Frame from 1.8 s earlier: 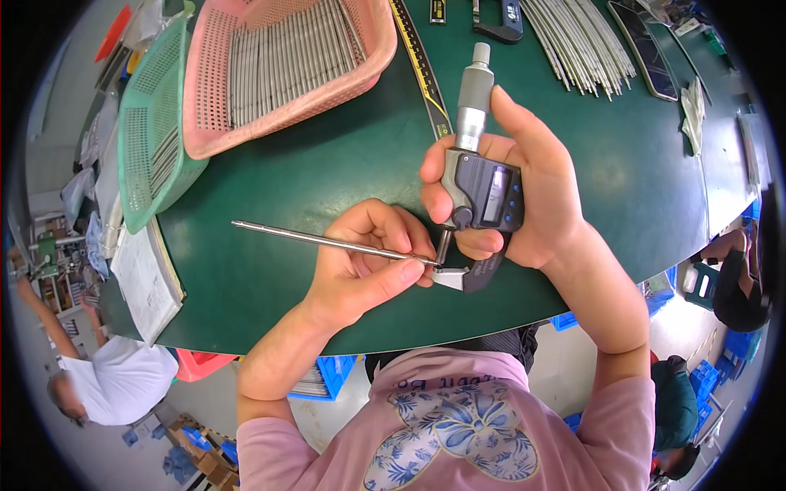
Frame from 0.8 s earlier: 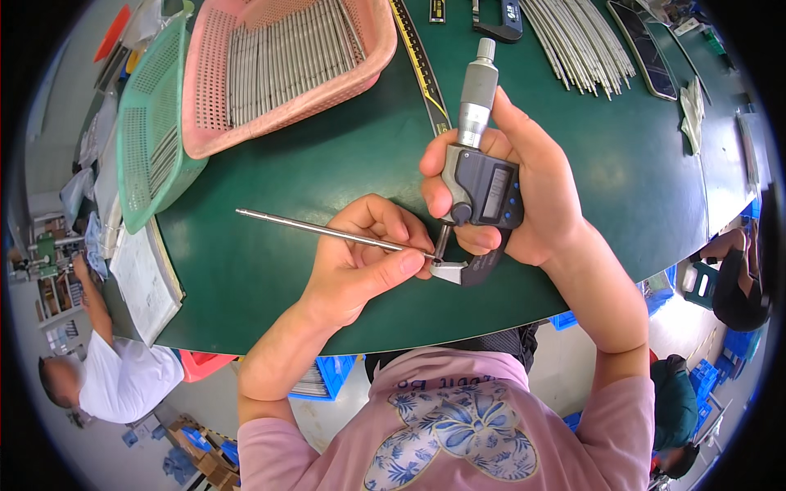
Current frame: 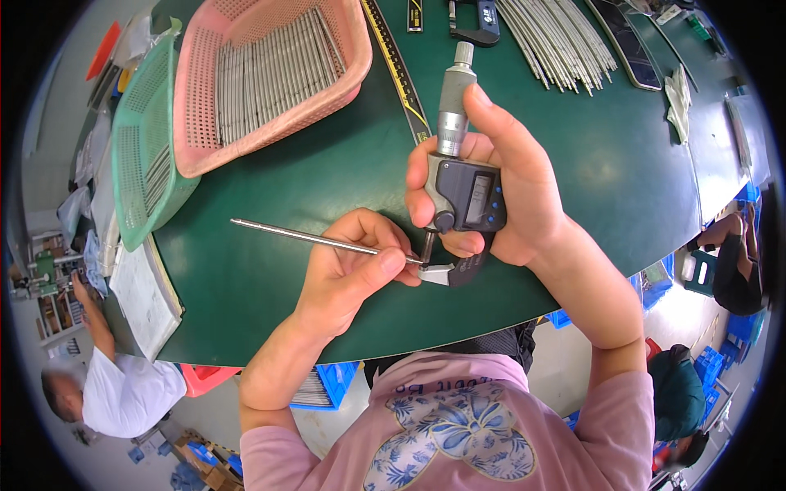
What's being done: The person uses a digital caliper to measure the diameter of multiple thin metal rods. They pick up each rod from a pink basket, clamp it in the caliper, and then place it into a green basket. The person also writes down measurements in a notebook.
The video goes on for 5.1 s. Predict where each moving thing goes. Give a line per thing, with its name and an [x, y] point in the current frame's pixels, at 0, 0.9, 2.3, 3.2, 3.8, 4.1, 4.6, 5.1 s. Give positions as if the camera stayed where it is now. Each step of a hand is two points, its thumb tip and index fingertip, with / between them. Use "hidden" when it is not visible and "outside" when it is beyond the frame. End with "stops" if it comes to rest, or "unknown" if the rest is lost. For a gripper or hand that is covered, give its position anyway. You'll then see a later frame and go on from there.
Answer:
digital micrometer: [463, 190] [457, 190] [458, 198] [470, 183] [481, 173] [485, 189] [469, 145] [460, 171]
thin metal rod: [328, 241] hidden [330, 260] [336, 204] [346, 161] [348, 168] [308, 197] [320, 220]
right hand: [483, 84]/[420, 181] [474, 93]/[412, 180] [468, 90]/[423, 196] [501, 92]/[436, 155] [506, 59]/[462, 141] [498, 66]/[478, 156] [478, 74]/[425, 124] [482, 82]/[420, 149]

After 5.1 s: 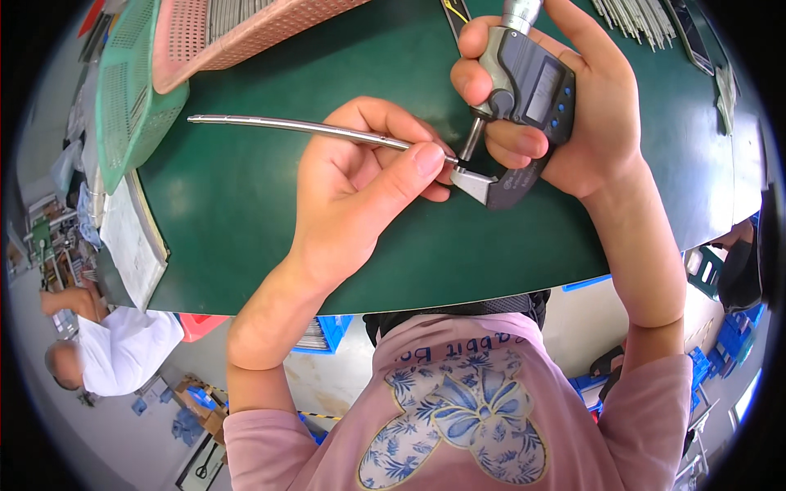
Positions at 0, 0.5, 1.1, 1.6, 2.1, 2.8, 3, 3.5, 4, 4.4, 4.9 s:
digital micrometer: [524, 83] [526, 85] [532, 86] [531, 94] [527, 92] [524, 92] [524, 92] [528, 96] [528, 94] [528, 96] [525, 101]
thin metal rod: [327, 129] [329, 131] [329, 133] [333, 131] [336, 130] [325, 141] [325, 140] [328, 139] [329, 146] [326, 156] [328, 159]
left hand: [431, 149]/[423, 138] [441, 161]/[427, 145] [441, 161]/[427, 145] [430, 166]/[417, 142] [430, 157]/[417, 146] [435, 175]/[416, 142] [433, 173]/[414, 144] [431, 155]/[419, 152] [430, 173]/[412, 152] [436, 187]/[417, 158] [441, 192]/[422, 164]

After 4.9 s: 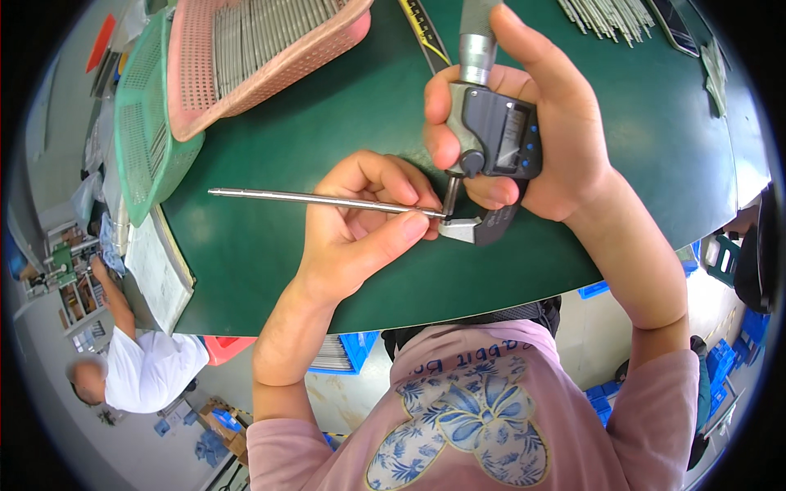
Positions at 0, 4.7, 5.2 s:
thin metal rod: [327, 200] [323, 211] [318, 229]
left hand: [424, 220]/[406, 197] [425, 225]/[409, 203] [424, 236]/[408, 213]

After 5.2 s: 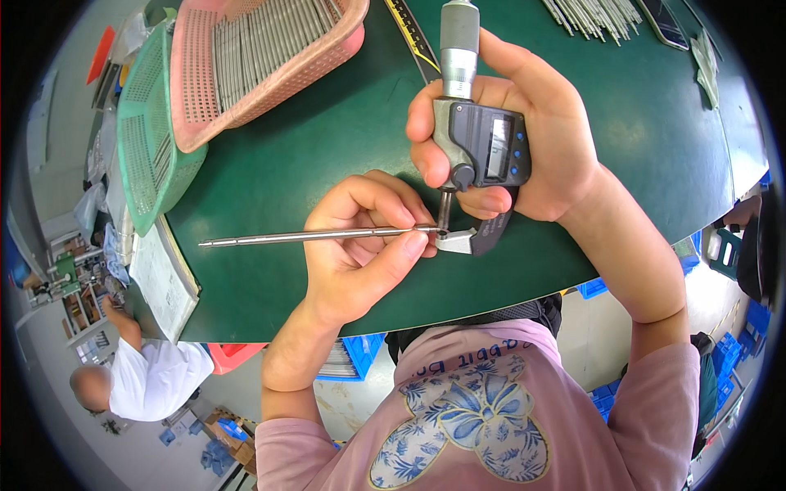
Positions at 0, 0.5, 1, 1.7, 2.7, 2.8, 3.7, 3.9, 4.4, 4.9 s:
digital micrometer: [479, 142] [479, 147] [477, 149] [476, 150] [478, 155] [477, 154] [492, 141] [476, 166] [493, 123] [485, 131]
thin metal rod: [321, 234] [323, 235] [324, 241] [326, 241] [328, 240] [329, 238] [335, 164] [298, 175] [306, 183] [324, 191]
left hand: [421, 238]/[405, 218] [423, 238]/[405, 218] [418, 245]/[402, 216] [421, 247]/[405, 218] [422, 247]/[409, 219] [422, 245]/[408, 221] [303, 207]/[303, 165] [309, 208]/[314, 158] [342, 165]/[356, 171] [378, 188]/[381, 191]
right hand: [486, 32]/[419, 126] [483, 24]/[426, 139] [479, 32]/[419, 139] [481, 29]/[416, 141] [477, 30]/[422, 154] [477, 28]/[419, 151] [558, 62]/[415, 98] [525, 95]/[397, 134] [520, 15]/[439, 97] [507, 22]/[439, 111]

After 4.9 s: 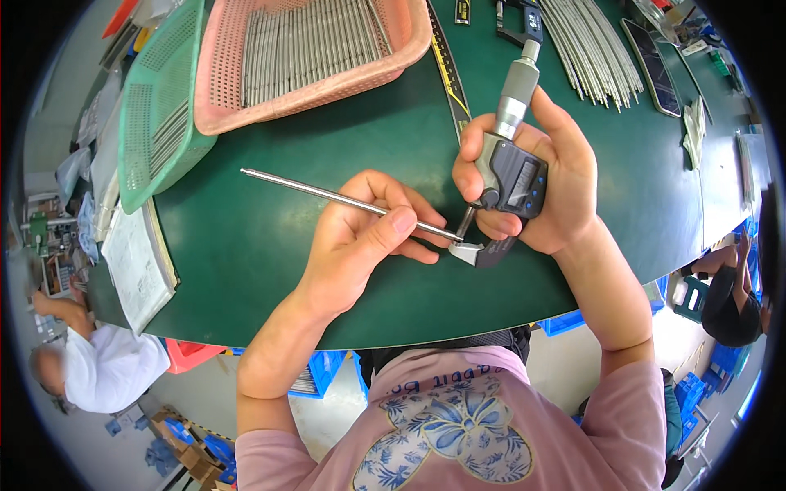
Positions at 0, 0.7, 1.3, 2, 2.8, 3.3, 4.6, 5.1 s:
thin metal rod: [352, 203] [351, 203] [354, 206] [351, 211] [351, 208] [351, 210] [351, 215] [349, 228]
left hand: [408, 209]/[403, 213] [410, 220]/[402, 210] [430, 239]/[417, 220] [429, 235]/[420, 226] [425, 230]/[414, 224] [427, 237]/[412, 226] [424, 240]/[412, 226] [426, 258]/[414, 229]
right hand: [543, 86]/[475, 151] [548, 88]/[463, 158] [532, 95]/[460, 158] [537, 88]/[465, 167] [538, 88]/[459, 160] [524, 98]/[458, 159] [530, 91]/[456, 167] [526, 90]/[459, 170]

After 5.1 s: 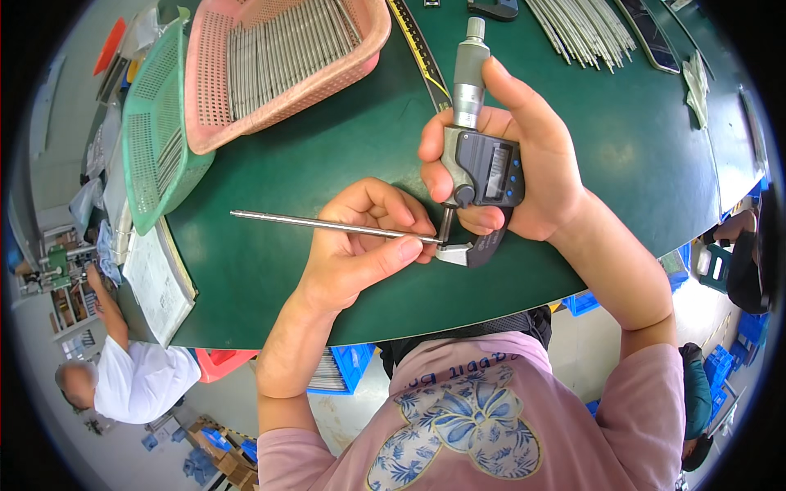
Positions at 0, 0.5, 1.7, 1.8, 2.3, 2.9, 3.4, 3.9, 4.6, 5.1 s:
digital micrometer: [480, 167] [479, 169] [465, 215] [467, 217] [478, 295] [444, 271] [431, 269] [411, 252] [411, 230] [406, 237]
thin metal rod: [336, 226] [335, 227] [312, 291] [305, 287] [465, 37] [537, 9] hidden hidden hidden hidden
left hand: [416, 248]/[401, 221] [416, 249]/[404, 221] [378, 244]/[348, 241] [366, 242]/[337, 231] [502, 73]/[489, 72] outside/[559, 11] [280, 22]/[278, 22] [317, 13]/[318, 7] outside outside
right hand: [494, 61]/[435, 155] [496, 59]/[432, 158] [478, 195]/[396, 216] [473, 201]/[395, 216] [505, 334]/[432, 349] [458, 297]/[404, 310] [432, 262]/[381, 281] [371, 237]/[355, 282] [351, 231]/[342, 281] [347, 231]/[338, 275]

